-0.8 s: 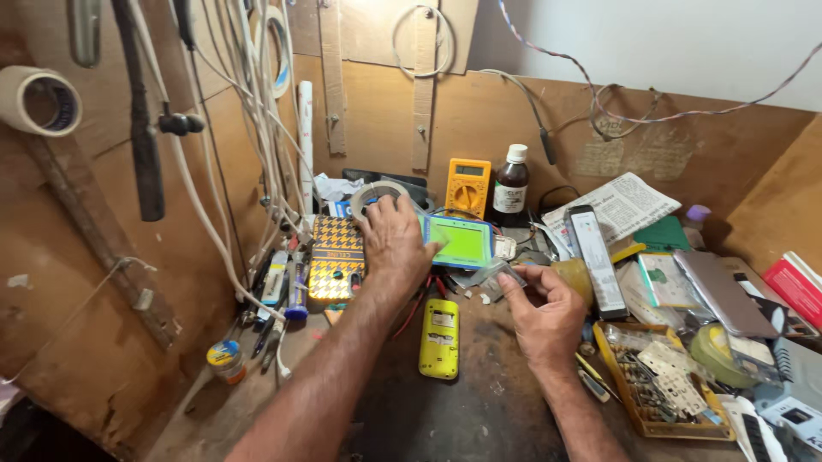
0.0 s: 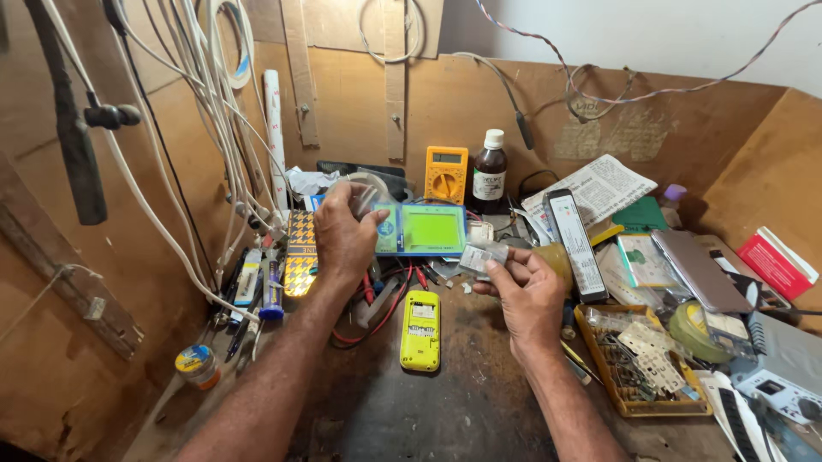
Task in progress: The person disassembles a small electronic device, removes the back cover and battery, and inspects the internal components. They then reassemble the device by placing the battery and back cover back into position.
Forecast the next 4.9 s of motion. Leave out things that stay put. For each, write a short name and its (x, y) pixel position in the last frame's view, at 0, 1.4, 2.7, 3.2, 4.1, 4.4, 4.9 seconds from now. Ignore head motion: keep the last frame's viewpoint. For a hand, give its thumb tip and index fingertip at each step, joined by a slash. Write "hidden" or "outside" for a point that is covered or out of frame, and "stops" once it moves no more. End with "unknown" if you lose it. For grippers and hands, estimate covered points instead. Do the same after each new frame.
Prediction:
blue and green Jio battery package: (417, 230) (417, 230) (417, 230) (417, 230) (427, 212) (425, 245) (444, 247)
clear plastic blister tray: (361, 200) (462, 268) (481, 252) (491, 248) (500, 248) (496, 254) (474, 261)
small gray phone battery: (482, 259) (470, 275) (476, 257) (488, 256) (500, 252) (497, 263) (474, 267)
left hand: (385, 213)/(365, 196) (444, 264)/(443, 259) (418, 246)/(400, 236) (388, 249)/(348, 234) (374, 207)/(366, 210) (374, 212)/(375, 205) (425, 233)/(454, 237)
right hand: (492, 263)/(497, 249) (482, 274)/(470, 263) (499, 262)/(498, 251) (506, 260)/(506, 251) (529, 256)/(522, 252) (523, 257)/(516, 256) (497, 260)/(492, 259)

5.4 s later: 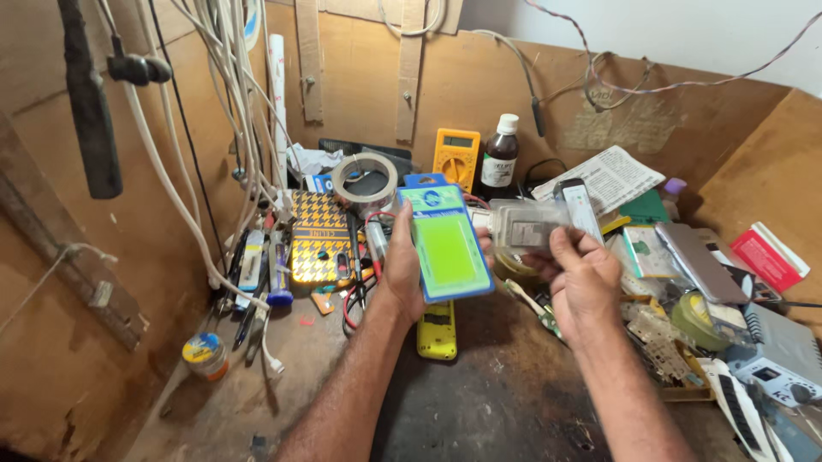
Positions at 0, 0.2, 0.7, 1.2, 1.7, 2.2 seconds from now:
blue and green Jio battery package: (444, 239) (458, 242) (474, 251) (472, 250) (469, 245) (461, 236)
clear plastic blister tray: (528, 226) (529, 194) (494, 194) (479, 225) (468, 258) (468, 247)
small gray phone battery: (532, 234) (529, 204) (498, 201) (484, 223) (472, 252) (474, 242)
left hand: (404, 202)/(466, 205) (419, 201)/(487, 216) (449, 199)/(509, 231) (447, 199)/(508, 227) (437, 202)/(480, 208) (419, 201)/(480, 206)
right hand: (558, 229)/(552, 226) (555, 190)/(554, 181) (506, 181)/(503, 160) (489, 207)/(491, 186) (470, 240)/(473, 221) (458, 262)/(502, 216)

